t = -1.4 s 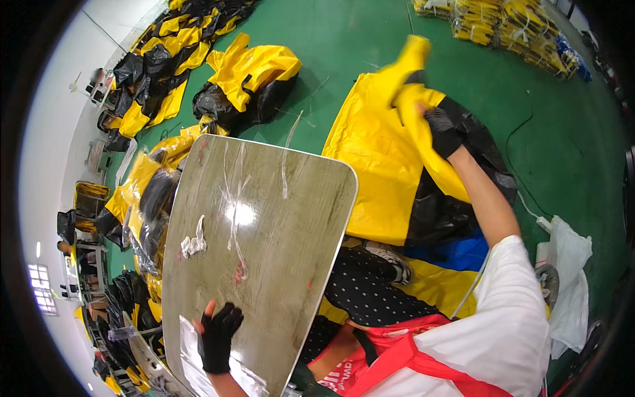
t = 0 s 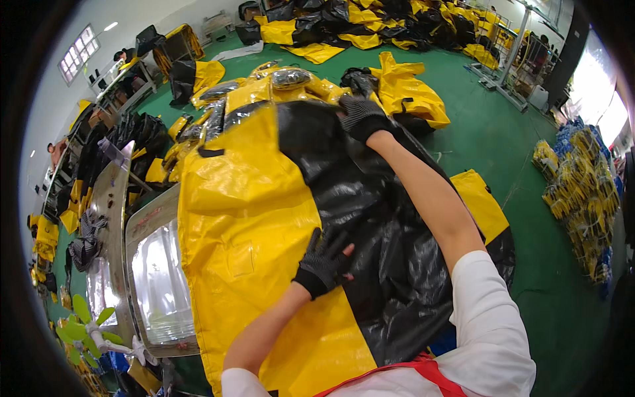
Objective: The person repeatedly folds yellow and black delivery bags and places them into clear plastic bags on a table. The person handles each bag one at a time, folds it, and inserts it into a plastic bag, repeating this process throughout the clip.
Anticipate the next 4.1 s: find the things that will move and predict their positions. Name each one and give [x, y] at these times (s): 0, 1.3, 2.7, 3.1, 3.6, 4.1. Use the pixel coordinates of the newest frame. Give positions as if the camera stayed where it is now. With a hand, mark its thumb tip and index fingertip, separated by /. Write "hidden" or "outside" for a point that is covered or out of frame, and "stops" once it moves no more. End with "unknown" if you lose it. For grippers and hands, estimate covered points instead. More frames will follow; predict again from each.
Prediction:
yellow and black delivery bag: [313, 233] [354, 295] [344, 287] [356, 273] [369, 267] [368, 263]
left hand: [351, 276]/[353, 245] [342, 291]/[338, 259] [241, 359]/[227, 353] [216, 309]/[195, 304] [391, 278]/[387, 246] [423, 251]/[415, 221]
right hand: [340, 112]/[344, 109] [425, 263]/[429, 229] [393, 230]/[403, 226] [383, 236]/[388, 225] [439, 235]/[439, 217] [457, 236]/[459, 228]

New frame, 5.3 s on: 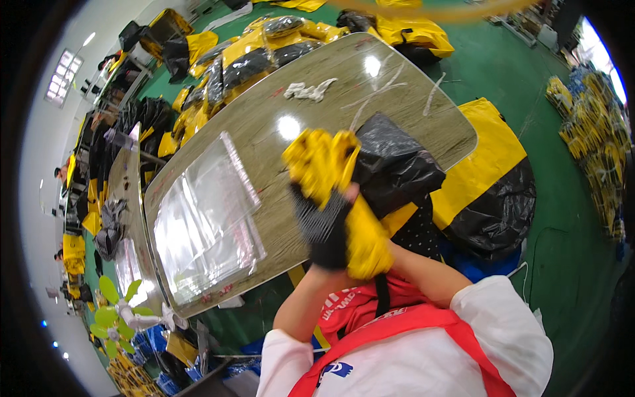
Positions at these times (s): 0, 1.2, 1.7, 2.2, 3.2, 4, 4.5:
yellow and black delivery bag: [362, 194] [370, 202] [365, 153] [374, 166] [398, 188] [340, 273] [347, 272]
clear plastic bag: hidden hidden hidden hidden [295, 206] [279, 211] [296, 199]
left hand: [350, 191]/[312, 168] [371, 159]/[378, 139] [346, 181]/[326, 169] [300, 99]/[292, 98] [314, 227]/[307, 205] [309, 254]/[305, 226] [309, 265]/[293, 236]
right hand: [327, 224]/[323, 205] [415, 209]/[408, 187] [407, 169]/[404, 158] [411, 181]/[406, 167] [448, 186]/[434, 171] [389, 261]/[379, 241] [344, 188]/[351, 196]

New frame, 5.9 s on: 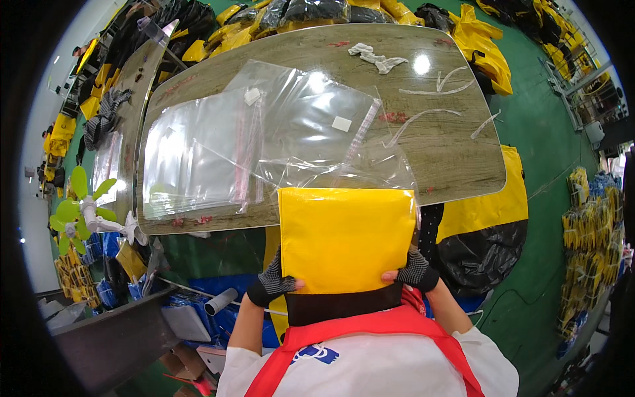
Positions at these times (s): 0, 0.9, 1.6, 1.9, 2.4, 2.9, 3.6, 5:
yellow and black delivery bag: [344, 253] [350, 255] [351, 257] [354, 257] [342, 260] [350, 250] [376, 167] [436, 181]
clear plastic bag: [342, 179] [356, 197] [347, 210] [358, 218] [344, 220] [354, 225] [361, 157] [437, 178]
left hand: [306, 277]/[298, 240] [316, 289]/[313, 261] [315, 274]/[314, 254] [326, 270]/[321, 242] [282, 246]/[294, 229] [317, 307]/[318, 278] [370, 221]/[365, 170] [370, 215]/[345, 140]
right hand: [380, 273]/[384, 231] [387, 308]/[397, 263] [396, 263]/[388, 244] [394, 264]/[388, 244] [385, 299]/[386, 273] [386, 317]/[397, 271] [408, 210]/[424, 174] [522, 191]/[504, 141]

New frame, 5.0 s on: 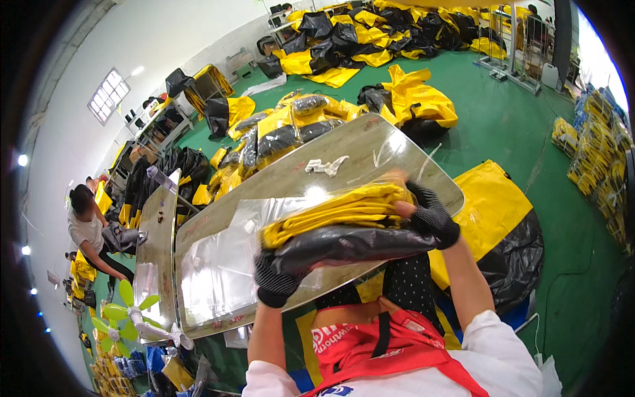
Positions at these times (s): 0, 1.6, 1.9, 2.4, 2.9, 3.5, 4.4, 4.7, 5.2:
yellow and black delivery bag: [342, 230] [332, 237] [351, 239] [295, 211] [353, 298] [350, 293] [339, 276] [356, 284] [365, 285]
clear plastic bag: [342, 228] [328, 227] [348, 227] [290, 188] [349, 282] [345, 276] [337, 272] [354, 281] [365, 282]
left hand: [320, 267]/[288, 230] [265, 228]/[270, 198] [299, 231]/[304, 225] [220, 188]/[226, 183] [297, 246]/[300, 248] [286, 231]/[295, 233] [289, 276]/[289, 267] [278, 280]/[284, 268] [309, 283]/[307, 273]
right hand: [400, 202]/[387, 180] [366, 126]/[364, 142] [390, 164]/[380, 162] [381, 114]/[374, 116] [368, 206]/[375, 210] [291, 231]/[290, 226] [379, 217]/[368, 216] [400, 251]/[390, 241] [437, 268]/[450, 258]

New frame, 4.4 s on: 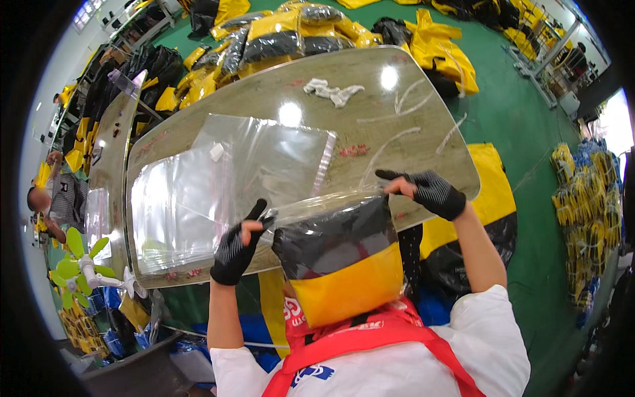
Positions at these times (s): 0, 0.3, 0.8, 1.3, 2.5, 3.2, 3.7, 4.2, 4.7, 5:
yellow and black delivery bag: [339, 260] [356, 269] [357, 261] [355, 19] hidden hidden hidden hidden hidden hidden
yellow and black delivery bag: [474, 220] [474, 220] [475, 226] [472, 215] [391, 214] [326, 195] [319, 220] [331, 224] [336, 223] [340, 207]
clear plastic bag: [337, 253] [354, 264] [357, 256] [352, 20] hidden hidden hidden hidden hidden hidden
left hand: [267, 240]/[266, 226] [251, 245]/[261, 229] [291, 251]/[284, 229] [256, 115]/[269, 116] [220, 191]/[216, 178] [320, 190]/[322, 157] [196, 220]/[189, 204] [306, 280]/[298, 239] [363, 232]/[376, 198] [315, 241]/[324, 221]
right hand: [403, 191]/[384, 182] [416, 240]/[408, 224] [415, 238]/[430, 230] [473, 209]/[471, 206] [478, 142]/[489, 131] [430, 183]/[426, 166] [367, 225]/[359, 181] [404, 208]/[404, 169] [410, 265]/[403, 256] [372, 161]/[386, 158]

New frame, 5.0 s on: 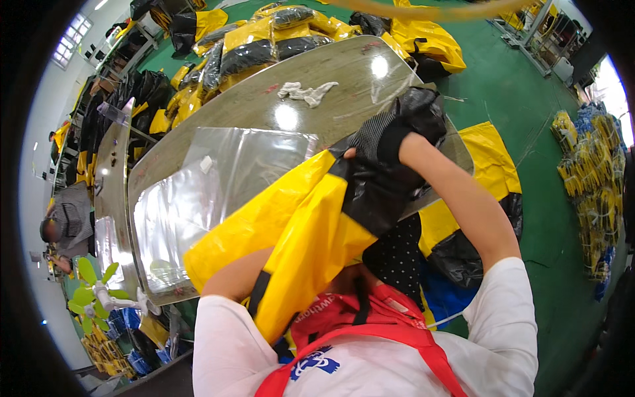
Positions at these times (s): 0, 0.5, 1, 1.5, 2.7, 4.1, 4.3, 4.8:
yellow and black delivery bag: [327, 208] [316, 215] [315, 205] [326, 203] [288, 225] [337, 220] [345, 220] [360, 259]
left hand: [310, 243]/[316, 222] [219, 298]/[211, 286] [319, 226]/[298, 189] [319, 216]/[298, 177] [334, 206]/[340, 183] [376, 209]/[370, 174] [356, 218]/[372, 200] [342, 221]/[360, 206]
right hand: [353, 158]/[369, 152] [357, 143]/[368, 140] [353, 152]/[365, 138] [423, 149]/[426, 143] [355, 213]/[336, 187] [374, 267]/[366, 243] [363, 203]/[366, 171] [409, 233]/[400, 227]

